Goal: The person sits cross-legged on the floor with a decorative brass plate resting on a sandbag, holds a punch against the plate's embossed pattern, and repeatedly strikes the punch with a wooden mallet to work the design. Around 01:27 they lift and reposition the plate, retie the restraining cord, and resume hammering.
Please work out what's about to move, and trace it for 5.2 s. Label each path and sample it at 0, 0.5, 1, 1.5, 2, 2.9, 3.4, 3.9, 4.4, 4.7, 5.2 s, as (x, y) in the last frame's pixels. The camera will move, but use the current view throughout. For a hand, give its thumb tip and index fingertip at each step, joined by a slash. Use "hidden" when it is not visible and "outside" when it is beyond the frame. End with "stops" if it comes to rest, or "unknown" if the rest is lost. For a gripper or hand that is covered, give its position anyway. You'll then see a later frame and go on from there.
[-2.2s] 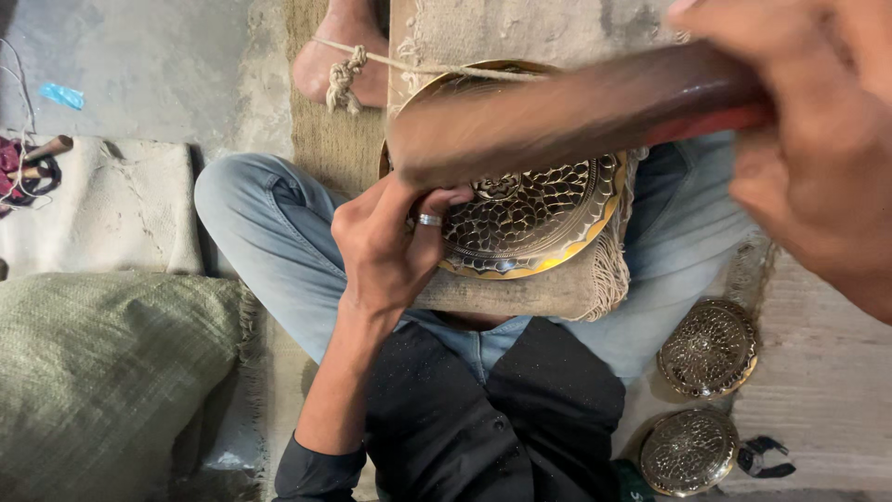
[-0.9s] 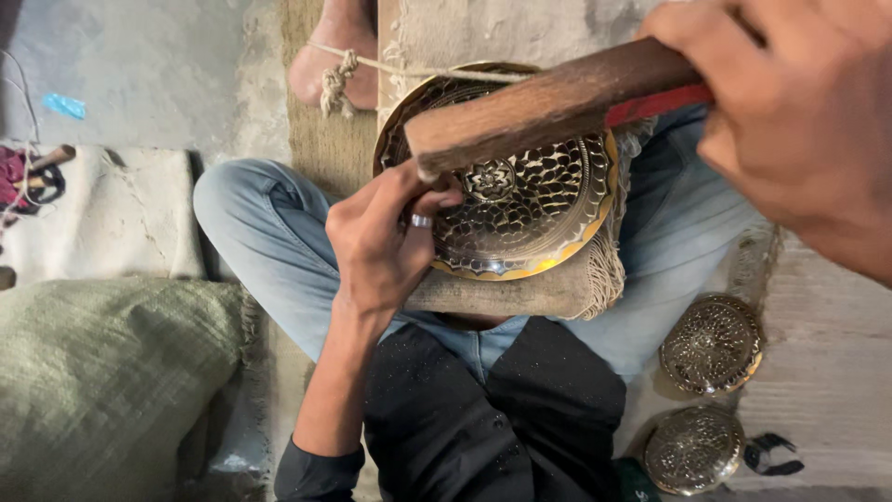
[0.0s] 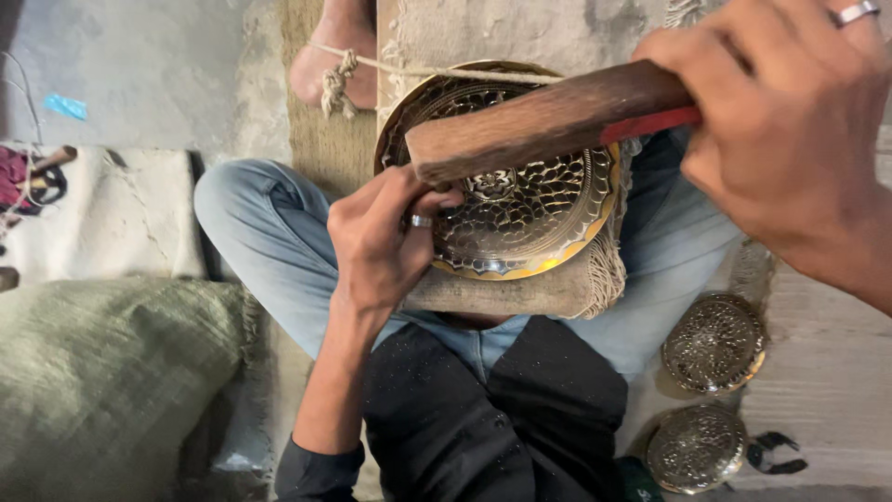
wooden mallet stick with red tape: (592, 109) (592, 119) (598, 120) (597, 119) (631, 91) (609, 136) (668, 91) (616, 157) (664, 116) (592, 174) (610, 192)
metal punch: hidden hidden hidden (438, 186) (451, 175) (452, 179) (454, 177) (447, 185) (454, 175) (449, 182) (455, 177)
left hand: (432, 190)/(440, 176) (434, 193)/(441, 185) (416, 202)/(442, 165) (420, 204)/(444, 179) (416, 210)/(448, 173) (417, 213)/(449, 174) (408, 216)/(446, 172) stops
right hand: (695, 100)/(666, 61) (680, 99)/(657, 68) (697, 105)/(666, 71) (697, 106)/(670, 68) (711, 112)/(678, 69) (716, 140)/(687, 103) (701, 165)/(704, 109) (716, 173)/(710, 124) (696, 191)/(698, 133) (676, 213)/(689, 136) (688, 224)/(683, 166)

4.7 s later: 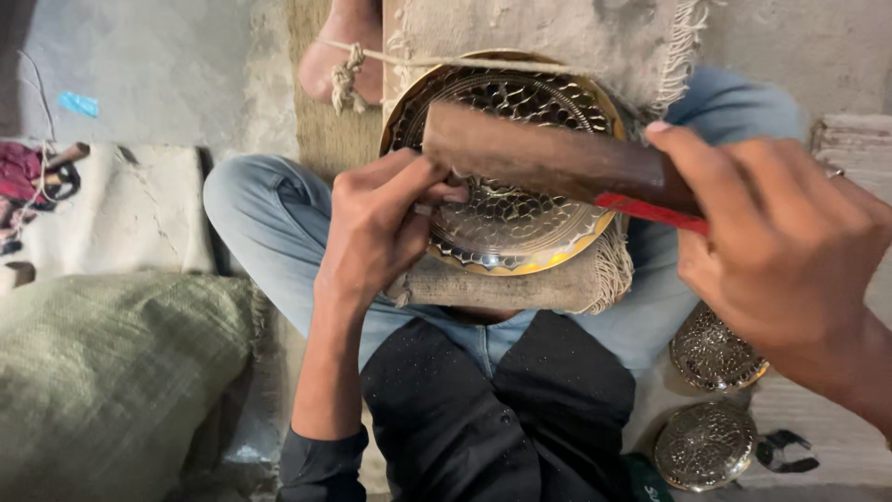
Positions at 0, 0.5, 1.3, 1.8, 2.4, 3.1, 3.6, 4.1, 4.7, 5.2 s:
wooden mallet stick with red tape: (599, 169) (617, 187) (738, 145) (787, 118) (628, 169) (646, 164) (776, 135) (682, 167) (644, 151) (638, 175)
metal punch: (454, 177) (461, 173) (472, 165) (470, 166) (470, 168) (469, 167) (470, 165) (470, 162) (468, 168) (477, 171)
right hand: (685, 208)/(697, 129) (696, 219)/(692, 160) (697, 211)/(748, 165) (695, 204)/(746, 147) (694, 211)/(721, 155) (692, 213)/(697, 183) (696, 214)/(706, 170) (702, 233)/(685, 175) (677, 231)/(676, 175) (671, 226)/(696, 184)

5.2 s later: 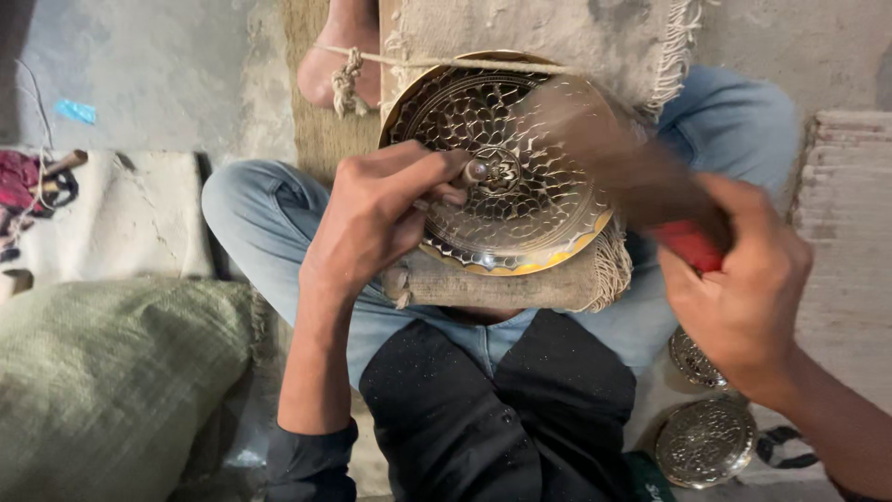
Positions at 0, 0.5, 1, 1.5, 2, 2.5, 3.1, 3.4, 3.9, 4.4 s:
wooden mallet stick with red tape: (634, 174) (610, 185) (611, 186) (613, 180) (666, 159) (618, 184) (667, 184) (618, 179) (827, 134) (836, 227)
metal punch: (474, 173) (481, 169) (478, 171) (478, 168) (487, 165) (486, 167) (488, 165) (484, 170) (481, 159) (406, 133)
left hand: (411, 207)/(459, 162) (420, 206)/(462, 163) (418, 203)/(469, 157) (428, 195)/(468, 151) (423, 197)/(466, 156) (421, 199)/(462, 162) (423, 197)/(460, 164) (420, 197)/(464, 159) (439, 177)/(469, 149) (431, 145)/(410, 115)
right hand: (668, 225)/(693, 183) (673, 238)/(690, 191) (687, 219)/(715, 181) (688, 210)/(709, 187) (675, 214)/(705, 188) (674, 223)/(699, 192) (678, 240)/(686, 196) (673, 228)/(699, 188) (690, 237)/(777, 194) (738, 240)/(831, 188)

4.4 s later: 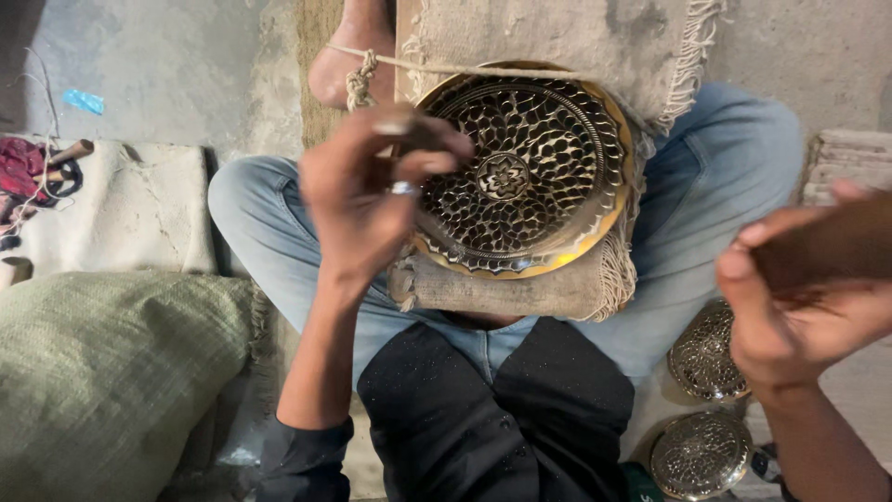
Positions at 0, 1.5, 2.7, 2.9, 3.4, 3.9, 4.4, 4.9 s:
wooden mallet stick with red tape: (836, 244) (717, 169) (746, 140) (669, 190) (828, 143) (822, 157) (627, 177) (666, 171)
metal punch: (415, 135) (512, 166) (501, 175) (501, 175) (505, 177) (498, 172) (483, 177) (492, 178)
left hand: (439, 148)/(420, 118) (445, 193)/(484, 165) (434, 197)/(481, 163) (433, 199)/(478, 165) (443, 203)/(489, 161) (440, 198)/(485, 155) (436, 202)/(480, 163) (438, 204)/(481, 163)
right hand: (739, 254)/(832, 206) (719, 203)/(752, 179) (694, 211)/(738, 185) (692, 219)/(727, 196) (705, 218)/(783, 192) (732, 195)/(776, 145) (713, 200)/(723, 161) (705, 200)/(750, 168)

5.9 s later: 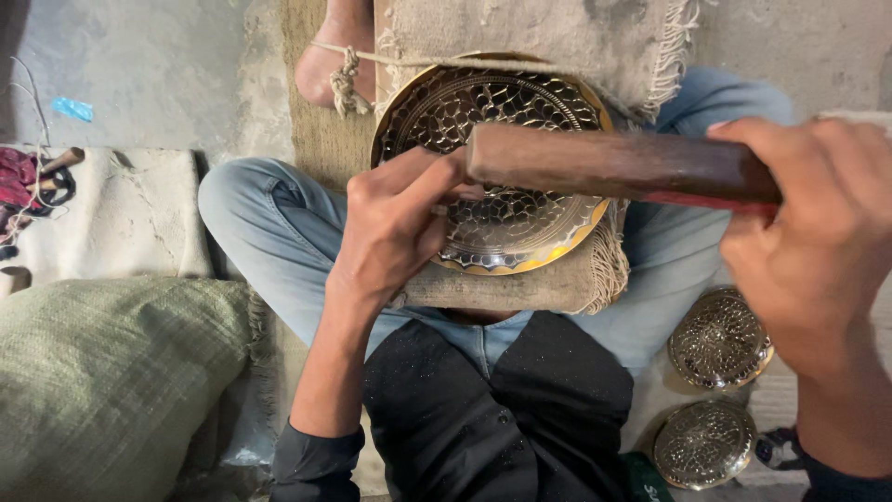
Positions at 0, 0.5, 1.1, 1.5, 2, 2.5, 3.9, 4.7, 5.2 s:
wooden mallet stick with red tape: (641, 166) (674, 158) (756, 133) (689, 100) (736, 38) (761, 43) outside (733, 92) (749, 112)
metal punch: (466, 176) (479, 176) (168, 128) (308, 84) (375, 64) (416, 67) (399, 96) hidden hidden
knotted beige cord: (452, 61) (452, 61) (452, 61) (452, 61) (452, 61) (452, 61) (484, 118) (485, 139) (485, 139)
left hand: (433, 204)/(469, 164) (429, 208)/(472, 163) (177, 127)/(157, 117) (344, 102)/(314, 68) (390, 83)/(380, 32) (407, 82)/(402, 50) (405, 142)/(393, 94) unknown
right hand: (737, 191)/(755, 148) (700, 197)/(719, 160) (625, 245)/(658, 221) (580, 224)/(621, 190) (600, 143)/(647, 115) (599, 153)/(648, 122) (603, 109)/(656, 69) (581, 191)/(610, 148) (576, 191)/(637, 147)

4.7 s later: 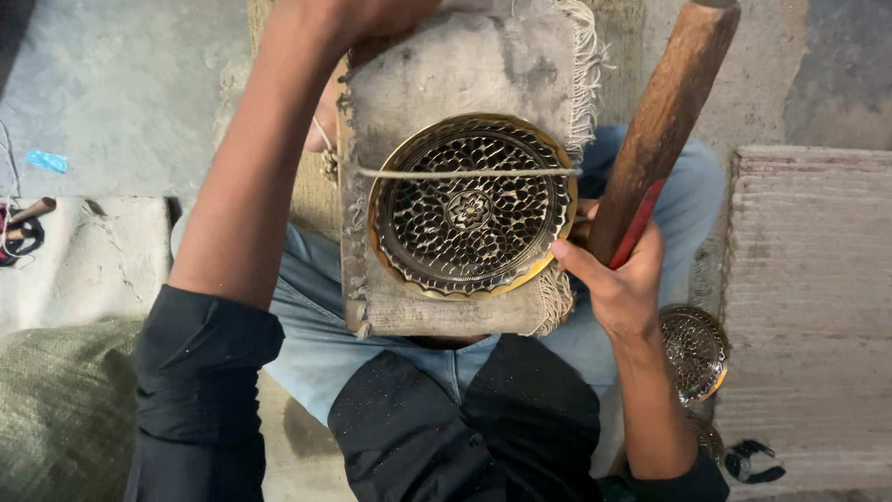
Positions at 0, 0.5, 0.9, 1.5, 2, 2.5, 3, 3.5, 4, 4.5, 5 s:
wooden mallet stick with red tape: (662, 132) (676, 149) (723, 126) (775, 176) (798, 309) (802, 229) (654, 223) (647, 225) (662, 203) (586, 199) (574, 196)
metal punch: hidden hidden hidden (225, 251) (361, 268) (511, 244) (504, 251) (512, 243) (456, 249) (455, 252) (458, 245)
right hand: (540, 223)/(564, 183) (535, 223)/(585, 182) (566, 215)/(606, 180) (618, 236)/(660, 217) (703, 264)/(729, 252) (674, 255)/(711, 233) (700, 228)/(657, 177) (677, 249)/(663, 201) (691, 226)/(705, 169) (679, 207)/(626, 149) (665, 216)/(616, 156)

